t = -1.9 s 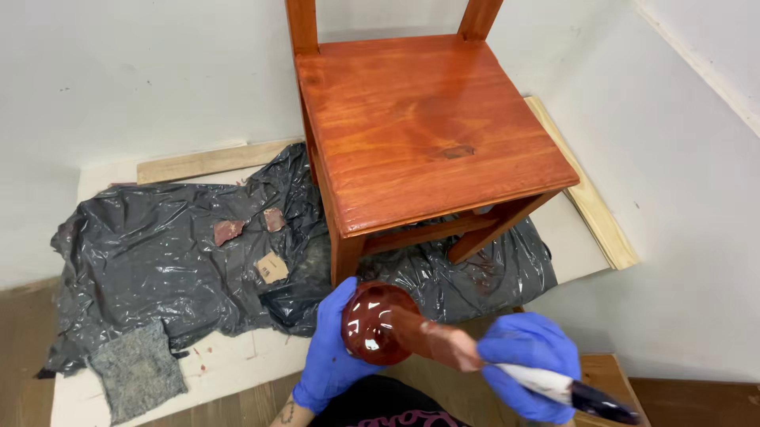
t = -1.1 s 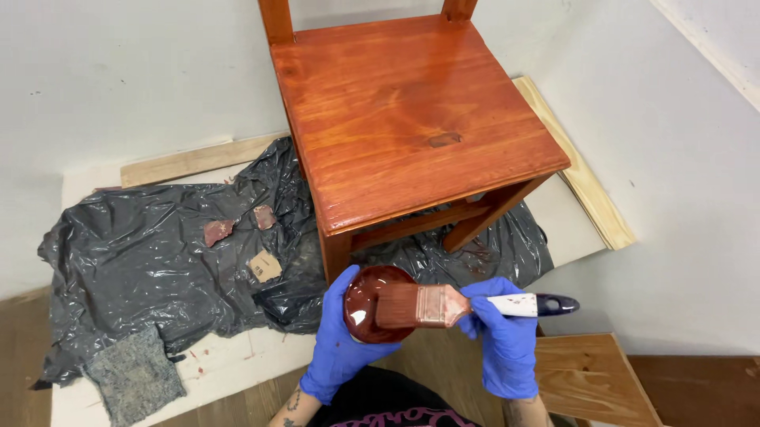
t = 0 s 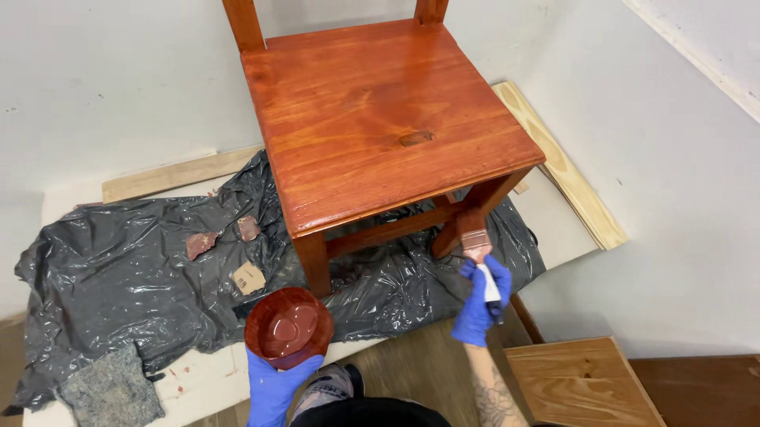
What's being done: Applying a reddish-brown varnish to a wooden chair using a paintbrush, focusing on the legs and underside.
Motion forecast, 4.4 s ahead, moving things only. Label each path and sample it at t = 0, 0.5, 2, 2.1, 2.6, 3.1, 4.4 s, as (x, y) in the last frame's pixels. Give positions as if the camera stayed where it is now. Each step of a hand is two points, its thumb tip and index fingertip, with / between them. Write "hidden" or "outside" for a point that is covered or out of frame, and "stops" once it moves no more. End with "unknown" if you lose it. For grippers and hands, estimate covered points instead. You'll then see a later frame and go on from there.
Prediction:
small bowl of reddish-brown varnish: (289, 329) (287, 327) (292, 336) (289, 337) (276, 331) (240, 333) (225, 290)
paintbrush with white and black handle: (482, 263) (396, 292) (398, 279) (367, 297) (431, 280) (466, 253) (479, 226)
left hand: (320, 357)/(266, 314) (320, 358)/(268, 313) (326, 369)/(271, 320) (324, 368)/(269, 319) (312, 362)/(256, 314) (285, 359)/(223, 318) (260, 326)/(209, 272)
right hand: (476, 268)/(485, 260) (392, 304)/(397, 285) (399, 288)/(396, 287) (372, 304)/(360, 308) (425, 284)/(424, 277) (459, 254)/(461, 244) (468, 222)/(470, 208)

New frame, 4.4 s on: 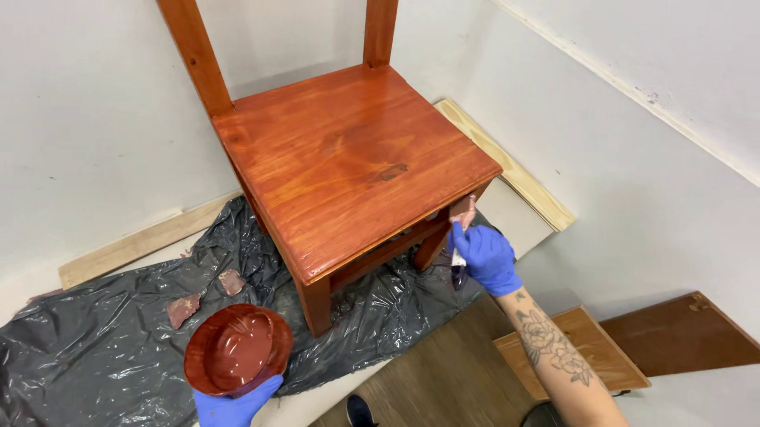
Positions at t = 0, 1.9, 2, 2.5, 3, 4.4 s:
small bowl of reddish-brown varnish: (237, 350) hidden (178, 386) (151, 401) (181, 408) (186, 379)
paintbrush with white and black handle: (460, 237) (457, 263) (414, 301) (308, 400) outside outside
right hand: (449, 235)/(449, 223) (461, 252)/(461, 255) (420, 291)/(419, 292) (307, 396)/(298, 397) outside/(230, 414) outside

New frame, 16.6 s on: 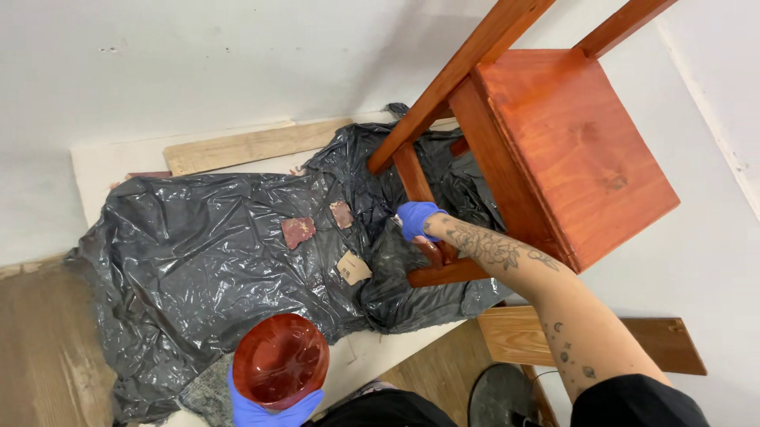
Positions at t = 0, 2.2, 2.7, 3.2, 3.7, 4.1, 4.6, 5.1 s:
small bowl of reddish-brown varnish: hidden hidden (260, 348) (262, 356) (261, 352) (264, 358) (271, 360) (261, 366)
paintbrush with white and black handle: (420, 238) (385, 201) (401, 209) (374, 171) (400, 172) (390, 174) (379, 172) (401, 212)
right hand: (410, 238)/(409, 228) (391, 193)/(380, 198) (412, 216)/(408, 215) (390, 170)/(378, 170) (406, 189)/(404, 179) (397, 174)/(386, 170) (389, 172)/(378, 170) (404, 216)/(396, 200)

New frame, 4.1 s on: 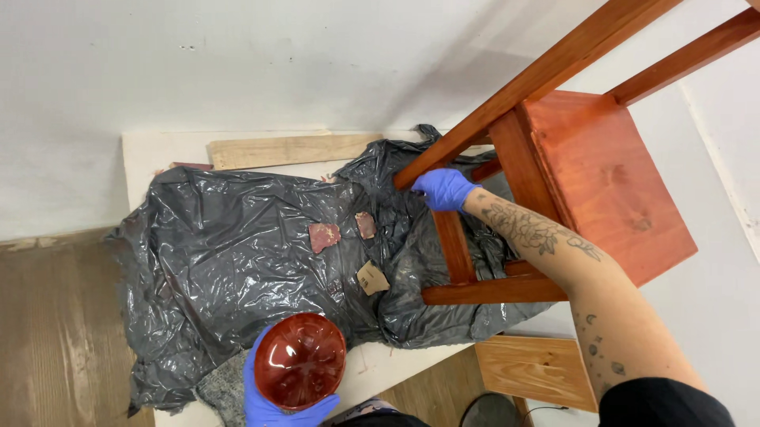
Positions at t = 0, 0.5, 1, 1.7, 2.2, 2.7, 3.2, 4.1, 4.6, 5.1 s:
small bowl of reddish-brown varnish: (299, 361) (307, 363) (296, 368) (300, 372) (314, 365) (332, 360) (337, 364) (332, 378) (341, 377) (353, 376)
paintbrush with white and black handle: (420, 195) (411, 191) (427, 232) (417, 172) (419, 231) (451, 268) (453, 262) (476, 178) (471, 195) (475, 194)
left hand: (339, 400)/(272, 332) (344, 402)/(279, 330) (336, 407)/(268, 336) (339, 410)/(268, 342) (336, 379)/(295, 326) (349, 384)/(307, 329) (325, 377)/(314, 333) (366, 423)/(309, 340) (346, 375)/(312, 341) (345, 371)/(323, 337)
right hand: (427, 195)/(416, 190) (420, 192)/(410, 189) (430, 236)/(423, 220) (409, 185)/(418, 176) (424, 232)/(411, 226) (465, 272)/(451, 267) (452, 262)/(443, 248) (465, 176)/(466, 175) (469, 191)/(467, 191) (468, 188)/(467, 190)

